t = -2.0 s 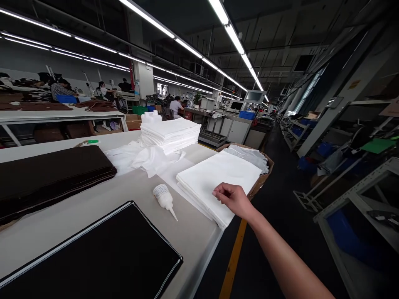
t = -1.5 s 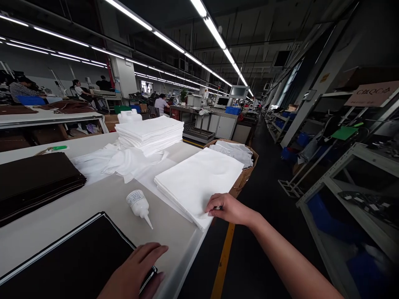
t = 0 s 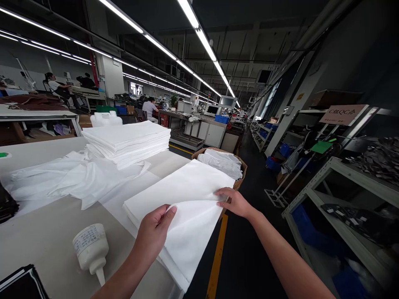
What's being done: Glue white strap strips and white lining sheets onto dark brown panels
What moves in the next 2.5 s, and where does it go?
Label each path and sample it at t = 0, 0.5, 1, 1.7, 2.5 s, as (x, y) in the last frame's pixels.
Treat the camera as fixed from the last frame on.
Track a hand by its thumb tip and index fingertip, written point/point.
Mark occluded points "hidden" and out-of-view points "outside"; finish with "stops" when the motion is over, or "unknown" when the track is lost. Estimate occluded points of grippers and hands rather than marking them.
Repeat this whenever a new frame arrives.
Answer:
white lining sheet: (187, 212) (187, 211) (184, 212) (185, 213) (189, 200)
left hand: (177, 206)/(161, 224) (162, 202)/(161, 211) (143, 201)/(144, 212) (138, 204)/(137, 214) (167, 254)/(174, 245)
right hand: (218, 203)/(215, 194) (230, 177)/(229, 176) (206, 161)/(209, 160) (204, 169)/(202, 165) (161, 217)/(149, 218)

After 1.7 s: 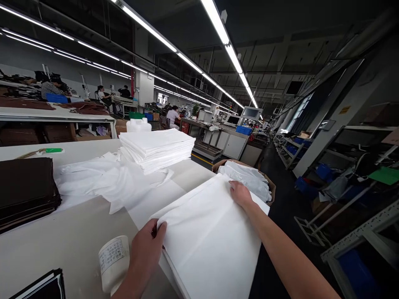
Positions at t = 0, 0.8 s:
white lining sheet: (209, 237) (222, 232)
left hand: (165, 221)/(163, 233) outside/(208, 292)
right hand: (232, 187)/(229, 181) (189, 245)/(176, 243)

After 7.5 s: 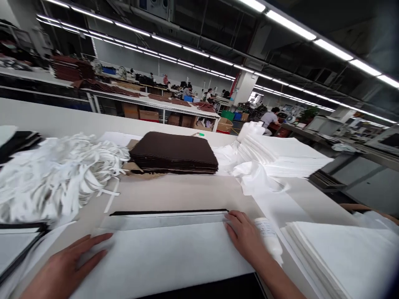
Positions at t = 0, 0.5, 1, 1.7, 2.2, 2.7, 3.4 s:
white lining sheet: (170, 257) (166, 259) (164, 260) (159, 262) (164, 260) (176, 258) (171, 254)
right hand: (228, 223)/(224, 216) (221, 227)/(217, 221) (220, 228)/(217, 220) (210, 232)/(206, 222) (173, 239)/(168, 228) (191, 239)/(191, 218) (208, 235)/(213, 213)

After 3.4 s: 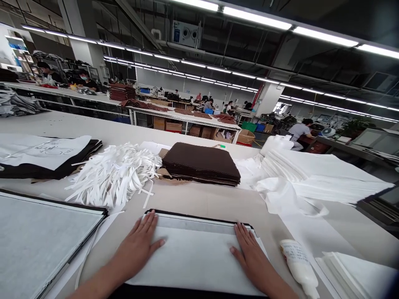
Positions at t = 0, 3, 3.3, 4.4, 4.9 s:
white lining sheet: (195, 257) outside stops
right hand: (231, 246)/(236, 226) outside outside outside outside

